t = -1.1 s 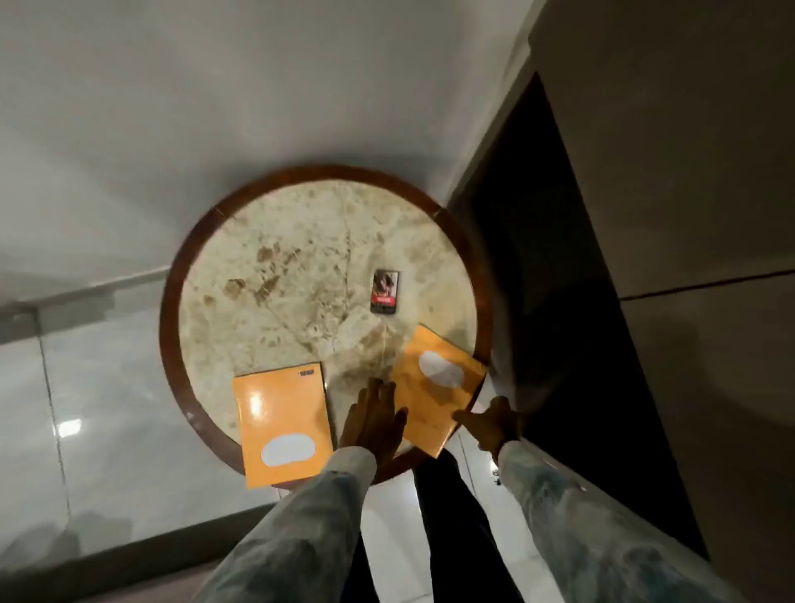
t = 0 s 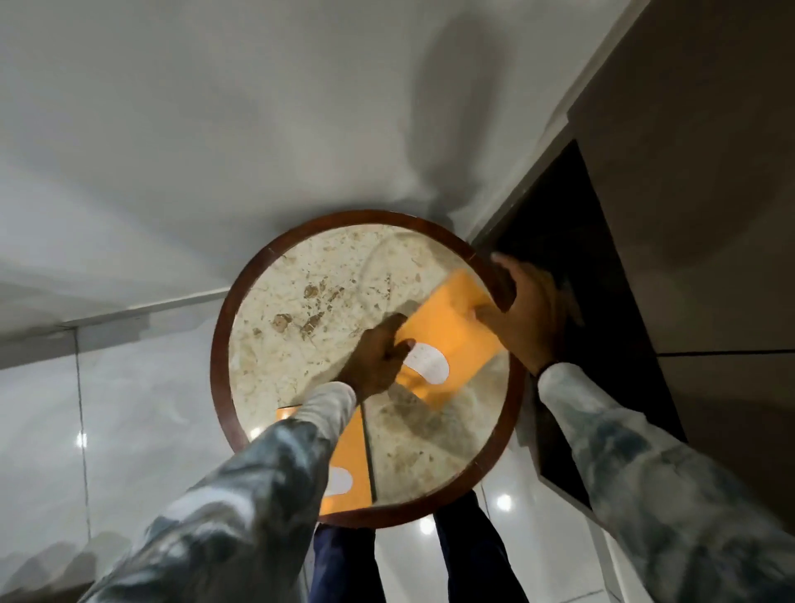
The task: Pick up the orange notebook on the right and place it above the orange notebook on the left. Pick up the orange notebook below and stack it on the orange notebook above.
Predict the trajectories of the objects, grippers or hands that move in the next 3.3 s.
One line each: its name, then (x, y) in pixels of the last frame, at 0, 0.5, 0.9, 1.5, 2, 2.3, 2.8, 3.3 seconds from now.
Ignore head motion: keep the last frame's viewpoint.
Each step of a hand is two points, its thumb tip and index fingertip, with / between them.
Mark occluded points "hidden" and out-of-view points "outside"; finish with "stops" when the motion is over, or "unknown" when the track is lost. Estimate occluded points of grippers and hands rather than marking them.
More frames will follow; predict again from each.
orange notebook with white label: (450, 338) (318, 287) (316, 294) (316, 294) hidden hidden hidden hidden
orange notebook with white label: (333, 460) (333, 460) (333, 460) (335, 410) (320, 289) (325, 291) (305, 276) (323, 296)
left hand: (406, 337)/(405, 316) (299, 302)/(288, 308) (281, 349)/(275, 354) (307, 408)/(298, 402) (309, 294)/(280, 289) (309, 292)/(285, 283) (287, 292)/(260, 272) (309, 298)/(272, 282)
right hand: (473, 316)/(491, 265) (344, 301)/(356, 300) (356, 341)/(365, 335) (343, 418)/(370, 410) (342, 298)/(361, 283) (338, 278)/(350, 274) (325, 279)/(346, 257) (340, 286)/(349, 280)

